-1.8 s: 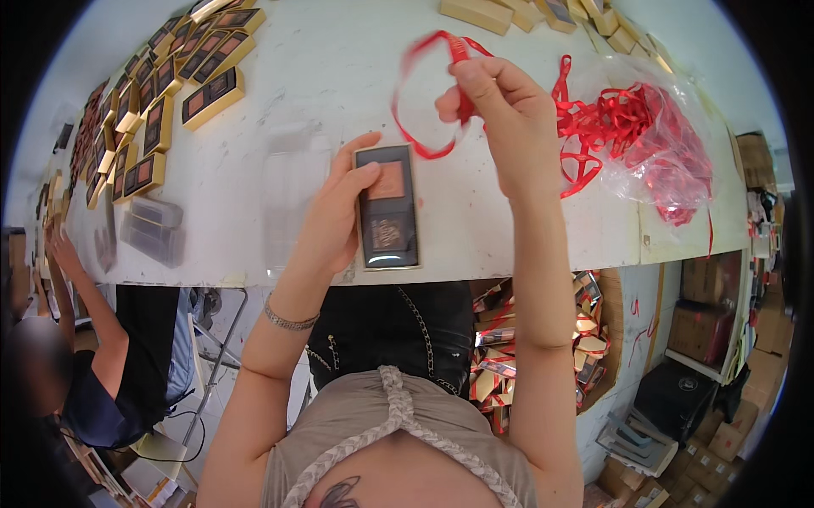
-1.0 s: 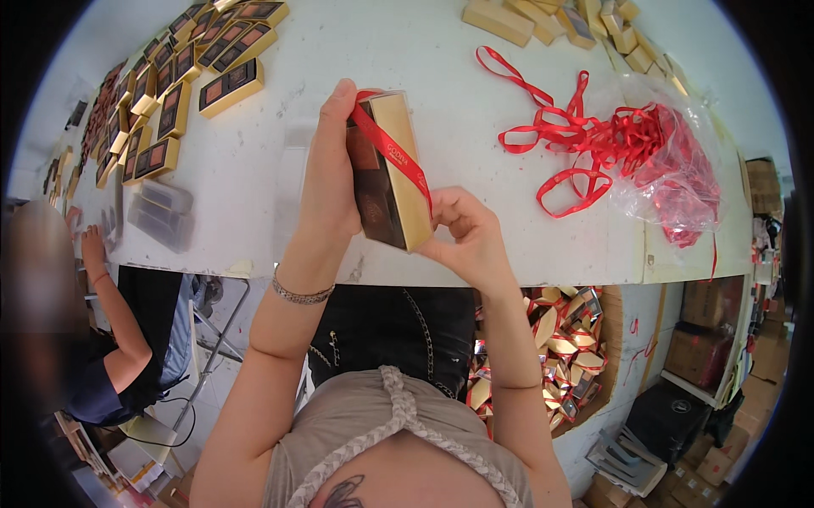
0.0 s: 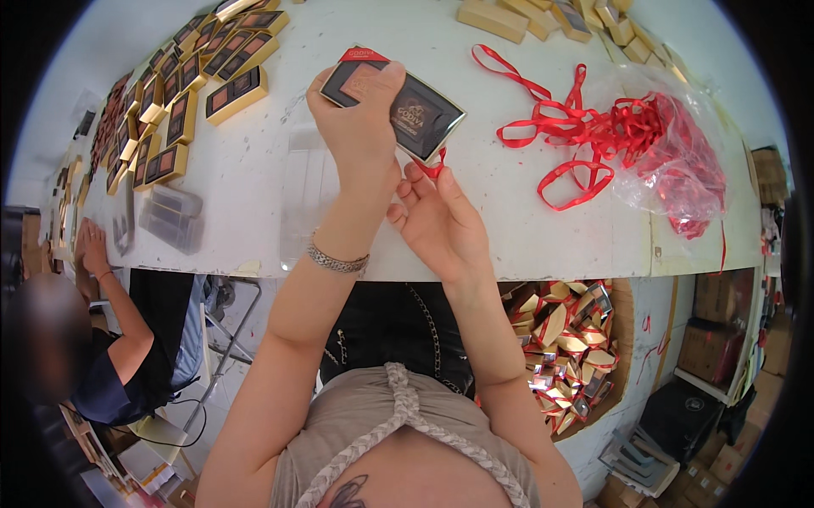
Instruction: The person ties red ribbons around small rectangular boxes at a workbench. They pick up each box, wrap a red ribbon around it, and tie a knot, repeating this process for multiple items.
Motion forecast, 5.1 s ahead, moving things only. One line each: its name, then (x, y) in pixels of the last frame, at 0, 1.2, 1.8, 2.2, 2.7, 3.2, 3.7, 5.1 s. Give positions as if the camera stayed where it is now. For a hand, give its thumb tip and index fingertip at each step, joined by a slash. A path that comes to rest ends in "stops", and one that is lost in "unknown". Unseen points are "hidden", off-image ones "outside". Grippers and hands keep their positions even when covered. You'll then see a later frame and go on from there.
gold chocolate box with dark window: hidden (437, 89) (400, 222) (409, 213) (388, 190) (379, 170) (372, 174) (402, 121)
red ribbon loop: (519, 132) (519, 132) (508, 129) (419, 185) (394, 193) (390, 151) (392, 149) (401, 89)
left hand: (398, 69)/(348, 67) (409, 42)/(467, 81) (386, 182)/(403, 173) (391, 148)/(416, 154) (349, 110)/(391, 119) (332, 89)/(375, 95) (354, 129)/(372, 93) (419, 90)/(347, 72)
right hand: (450, 169)/(429, 166) (558, 233)/(557, 208) (501, 133)/(509, 124) (433, 217)/(426, 203) (428, 256)/(431, 239) (411, 244)/(417, 203) (416, 242)/(415, 224) (472, 179)/(450, 167)

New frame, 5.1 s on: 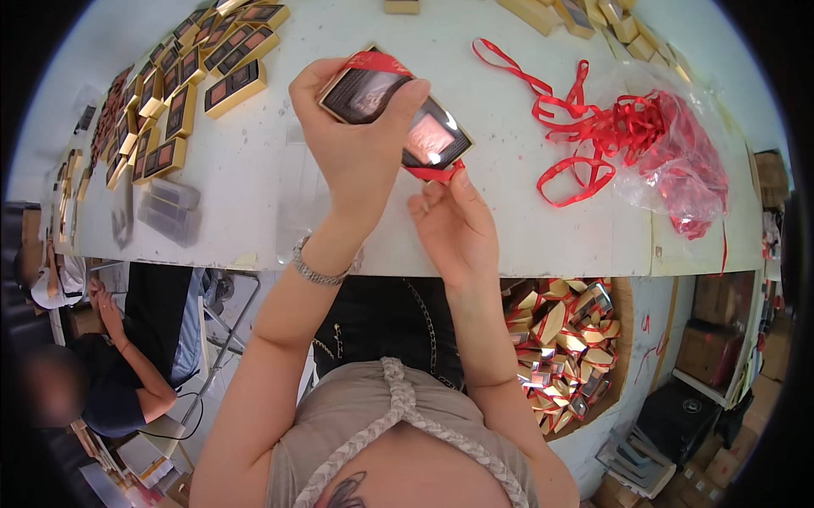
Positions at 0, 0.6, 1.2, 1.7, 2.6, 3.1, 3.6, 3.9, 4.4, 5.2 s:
gold chocolate box with dark window: hidden outside (420, 194) (447, 189) (409, 212) (382, 187) (344, 168) (350, 164) (351, 149) (371, 116)
red ribbon loop: (575, 180) (575, 180) (506, 201) (481, 138) (473, 170) (386, 188) (356, 176) (356, 179) (374, 124) (368, 97)
left hand: (414, 84)/(342, 65) (428, 10)/outside (410, 200)/(419, 153) (468, 201)/(434, 139) (360, 125)/(413, 157) (343, 110)/(400, 135) (290, 86)/(360, 105) (280, 84)/(359, 98) (353, 121)/(340, 70) (387, 94)/(317, 78)
right hand: (468, 174)/(446, 162) (624, 336)/(634, 327) (522, 192)/(522, 191) (496, 130)/(485, 122) (549, 183)/(549, 179) (433, 241)/(438, 233) (412, 220)/(416, 212) (391, 228)/(391, 206) (397, 232)/(402, 197) (437, 176)/(418, 175)

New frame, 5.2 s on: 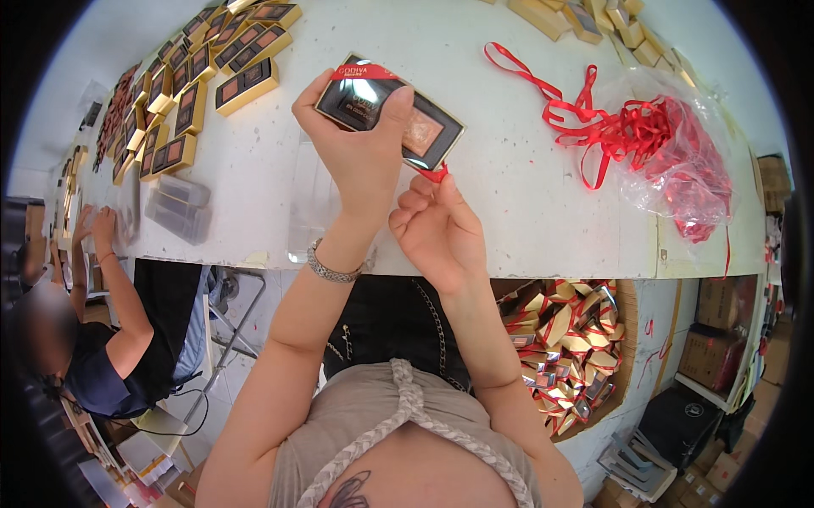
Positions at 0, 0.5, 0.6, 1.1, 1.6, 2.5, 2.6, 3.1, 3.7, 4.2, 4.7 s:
gold chocolate box with dark window: (390, 114) (573, 224) (605, 315) hidden hidden hidden hidden hidden hidden hidden hidden
red ribbon loop: (388, 95) (587, 203) (603, 305) hidden hidden hidden hidden hidden hidden hidden hidden
gold chocolate box with dark window: (581, 23) (581, 23) (581, 23) (581, 23) (581, 23) (482, 33) (481, 37) (495, 58) (424, 195) (418, 236) (423, 229)
red ribbon loop: (515, 67) (515, 67) (515, 67) (515, 67) (515, 67) (515, 67) (515, 67) (515, 67) (494, 97) (437, 198) (450, 231)
gold chocolate box with dark window: hidden hidden hidden hidden (466, 91) (466, 91) (466, 91) (451, 105) (432, 114) stops
gold chocolate box with dark window: hidden hidden hidden hidden hidden (383, 23) (378, 39) stops
gold chocolate box with dark window: (539, 18) (539, 18) (539, 18) (539, 18) (539, 18) (442, 34) stops
gold chocolate box with dark window: hidden hidden hidden outside outside (526, 29) (527, 42) stops
left hand: (408, 93)/(336, 75) (471, 49)/(461, 18) outside (362, 14)/outside outside (427, 61)/(423, 22) (434, 80)/(430, 39) (443, 156)/(445, 117) (414, 173)/(384, 120) (403, 167)/(421, 161) (428, 163)/(441, 157)
right hand: (454, 176)/(435, 174) (565, 269)/(581, 210) (627, 320)/(629, 290) (646, 34)/(648, 39) (618, 41)/(630, 52) (491, 63)/(504, 44) (491, 64)/(504, 48) (496, 78)/(508, 53) (500, 121)/(510, 112) (462, 235)/(460, 227) (470, 297)/(466, 295)

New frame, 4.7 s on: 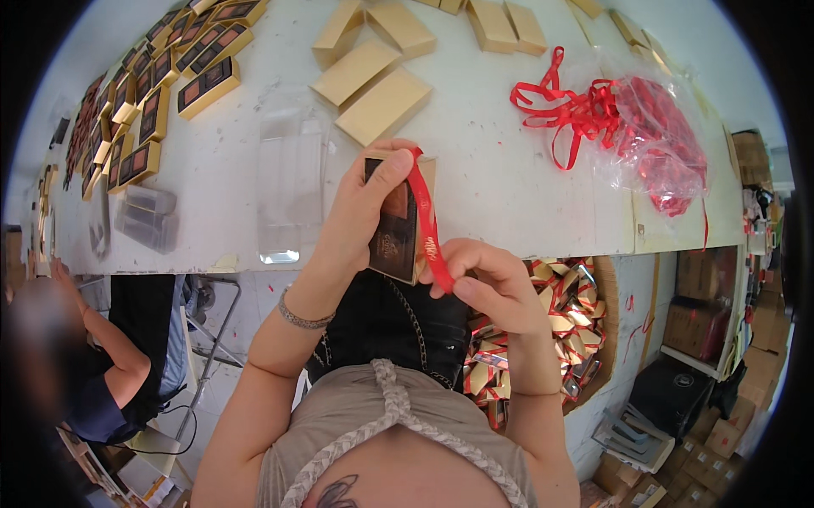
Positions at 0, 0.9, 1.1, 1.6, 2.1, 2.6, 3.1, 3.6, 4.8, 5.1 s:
gold chocolate box with dark window: (399, 217) (412, 163) (407, 147) (421, 148) hidden hidden hidden hidden hidden hidden
red ribbon loop: (426, 218) (406, 132) (413, 204) (400, 123) hidden hidden hidden hidden hidden hidden
gold chocolate box with dark window: (384, 107) (384, 107) (384, 107) (384, 107) (414, 93) (417, 169) (418, 193) (404, 176) (395, 120) (408, 136)
red ribbon loop: hidden hidden hidden hidden hidden (544, 129) (422, 186) (412, 164) (390, 97) (400, 98)
left hand: (400, 150)/(412, 144) (395, 121)/(404, 109) (395, 104)/(399, 102) (415, 129)/(338, 102) (416, 134)/(411, 88) (395, 145)/(425, 134) (396, 138)/(434, 147) (351, 104)/(406, 112) (394, 85)/(345, 77) (439, 134)/(365, 89)
right hand: (452, 286)/(447, 283) (432, 236)/(420, 224) (438, 214)/(425, 208) (463, 207)/(449, 197) (593, 264)/(596, 256) (537, 147)/(531, 137) (450, 245)/(437, 230) (436, 251)/(435, 212) (450, 189)/(431, 183) (469, 199)/(475, 181)

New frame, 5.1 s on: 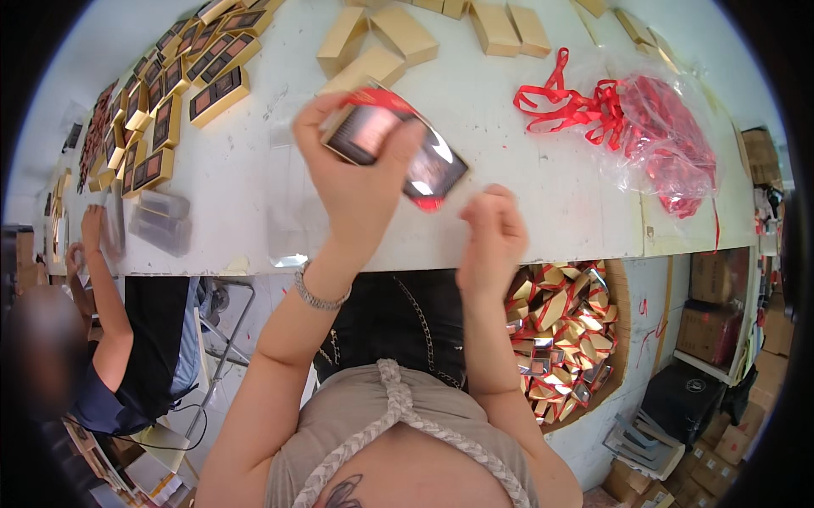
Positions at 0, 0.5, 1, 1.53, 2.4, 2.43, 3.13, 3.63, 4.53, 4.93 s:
gold chocolate box with dark window: (366, 71) (391, 78) (396, 166) (353, 159) (414, 215) (414, 209) (412, 178) (371, 184) (379, 130) (366, 143)
red ribbon loop: hidden hidden (496, 132) (428, 178) (468, 142) (459, 138) (448, 182) (398, 134) (419, 190) (357, 98)
left hand: (428, 140)/(355, 101) (397, 93)/(385, 72) (396, 165)/(403, 129) (324, 122)/(320, 110) (434, 155)/(450, 143) (429, 146)/(446, 138) (404, 110)/(393, 90) (354, 142)/(350, 93) (367, 94)/(353, 92) (379, 120)/(321, 90)
right hand: (466, 203)/(472, 185) (613, 269)/(613, 254) (512, 118)/(508, 123) (439, 165)/(435, 162) (479, 114)/(473, 141) (470, 128)/(468, 149) (465, 264)/(471, 256) (411, 261)/(418, 208) (428, 196)/(412, 194) (447, 197)/(436, 181)

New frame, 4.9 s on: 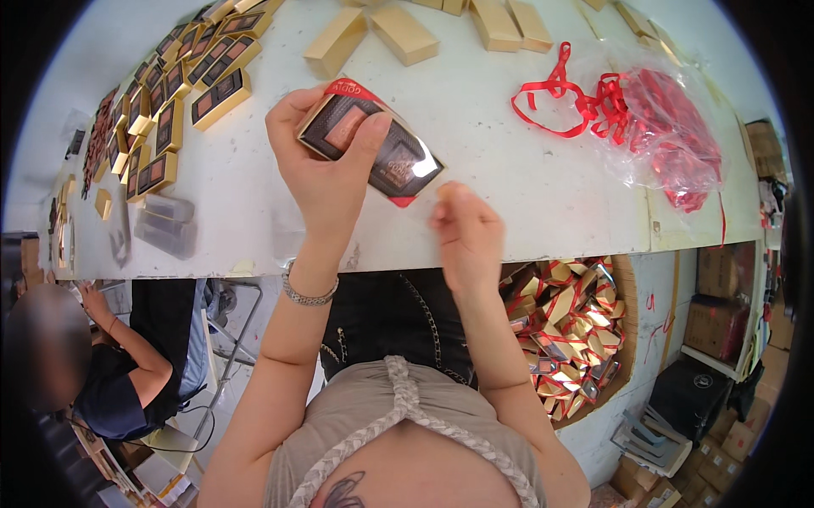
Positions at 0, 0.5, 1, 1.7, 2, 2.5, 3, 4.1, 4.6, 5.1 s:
gold chocolate box with dark window: (371, 142) (432, 198) hidden hidden hidden hidden hidden hidden hidden hidden
red ribbon loop: (361, 97) (446, 155) hidden hidden hidden hidden hidden hidden hidden hidden
gold chocolate box with dark window: (336, 42) (336, 42) (419, 89) (412, 206) (425, 202) (409, 182) (399, 217) (390, 173) (384, 143) (383, 138)
red ribbon loop: (549, 109) (549, 109) (549, 109) (547, 99) (425, 155) (431, 177) (449, 173) (402, 134) (427, 203) (424, 195)
left hand: (384, 118)/(324, 89) (445, 172)/(429, 126) (376, 114)/(387, 95) (413, 171)/(412, 148) (408, 150)/(427, 138) (397, 117)/(421, 113) (425, 187)/(432, 139) (372, 114)/(400, 106) (366, 97)/(355, 98) (375, 103)/(323, 99)
right hand: (453, 195)/(442, 179) (449, 186)/(475, 123) (565, 280)/(570, 229) (523, 116)/(532, 112) (452, 195)/(453, 187) (456, 264)/(458, 238) (441, 247)/(467, 182) (431, 238)/(425, 218) (441, 207)/(420, 207) (457, 192)/(432, 192)

